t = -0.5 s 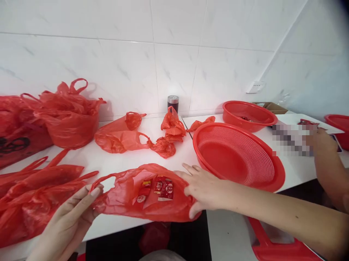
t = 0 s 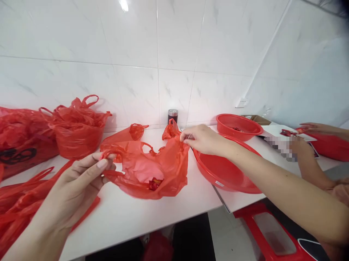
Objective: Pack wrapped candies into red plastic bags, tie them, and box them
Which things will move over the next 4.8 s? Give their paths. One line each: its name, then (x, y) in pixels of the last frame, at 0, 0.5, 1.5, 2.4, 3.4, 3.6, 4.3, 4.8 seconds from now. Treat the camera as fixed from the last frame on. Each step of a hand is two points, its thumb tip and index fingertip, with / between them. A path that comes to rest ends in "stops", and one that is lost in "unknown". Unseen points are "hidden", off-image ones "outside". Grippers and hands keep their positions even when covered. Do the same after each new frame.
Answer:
red plastic bag with handles: (152, 173) (149, 174) (149, 177) (151, 178) (154, 176) (157, 177) (157, 182) (160, 180)
small crumpled red plastic bag: (202, 132) (202, 132) (202, 132) (202, 132) (202, 132) (202, 132) (194, 125) (179, 121)
left hand: (107, 159)/(111, 158) (108, 155)/(112, 154) (152, 136)/(155, 148) (149, 153)/(152, 155) (149, 166)/(145, 172) (149, 167)/(147, 171) (148, 173)/(143, 172) (149, 180)/(150, 170)
right hand: (188, 138)/(184, 143) (180, 145)/(174, 148) (155, 135)/(153, 136) (153, 152)/(150, 155) (165, 171)/(166, 163) (172, 172)/(169, 164) (190, 130)/(193, 127) (174, 126)/(174, 120)

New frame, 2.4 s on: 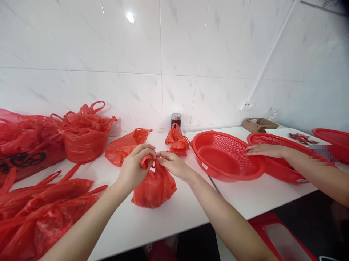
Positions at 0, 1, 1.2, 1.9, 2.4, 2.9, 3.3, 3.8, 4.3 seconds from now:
red plastic bag with handles: (154, 185) (157, 182) (161, 183) (161, 188) (163, 186) (126, 202) (133, 203) (136, 199) (133, 200)
small crumpled red plastic bag: (207, 137) (207, 137) (207, 137) (197, 129) (182, 126) (169, 136) stops
left hand: (152, 159)/(155, 161) (152, 171)/(148, 177) (152, 173)/(150, 177) (152, 179)/(147, 178) (152, 186)/(153, 176) (120, 198)/(116, 190) (123, 200)/(112, 197) (131, 196)/(125, 189) (127, 183)/(126, 181)
right hand: (157, 158)/(153, 161) (169, 177)/(169, 168) (176, 177)/(173, 170) (194, 135)/(197, 131) (177, 131)/(177, 125) (128, 191)/(129, 187) (139, 186)/(138, 183) (149, 178)/(149, 182) (144, 185)/(146, 184)

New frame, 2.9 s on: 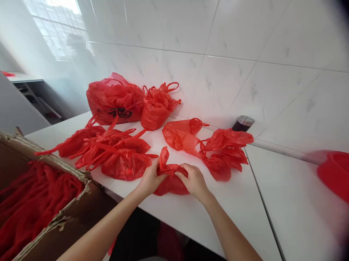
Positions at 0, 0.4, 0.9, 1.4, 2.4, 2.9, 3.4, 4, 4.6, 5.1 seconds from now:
red plastic bag with handles: (172, 180) (176, 184) (180, 182) (178, 182) (167, 186) outside outside hidden hidden hidden
tied red bag of candies: (127, 165) (127, 165) (127, 165) (127, 165) (127, 165) (127, 165) (127, 165) (131, 166) (29, 162) outside
left hand: (169, 173)/(167, 164) (170, 176)/(163, 168) (176, 177)/(173, 168) (178, 165)/(177, 161) (169, 171)/(165, 173) outside (16, 225)/(16, 222) (109, 148)/(113, 142) (13, 139)/(16, 148) unknown
right hand: (177, 172)/(177, 168) (186, 173)/(185, 169) (196, 171)/(195, 175) (191, 176)/(193, 175) (198, 172)/(198, 167) (95, 200)/(86, 187) (94, 196)/(85, 187) (93, 197)/(85, 188) (96, 195)/(84, 185) (100, 192)/(84, 186)

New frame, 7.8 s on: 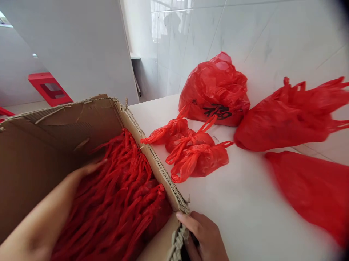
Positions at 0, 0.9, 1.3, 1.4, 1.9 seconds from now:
tied red bag of candies: (203, 160) (140, 128) (84, 149) (91, 164) hidden

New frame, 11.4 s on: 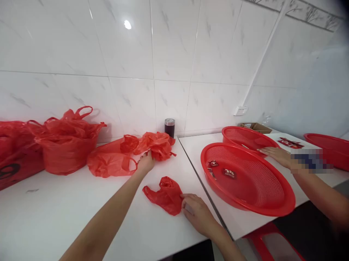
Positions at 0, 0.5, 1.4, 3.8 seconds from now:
empty red plastic bag: (166, 195) (165, 198) (136, 200) hidden
left hand: (159, 159)/(157, 153) (151, 202)/(153, 199) (113, 194)/(111, 195) unknown
right hand: (187, 208)/(183, 209) (174, 189)/(171, 186) (175, 194)/(171, 177) (199, 160)/(198, 154)

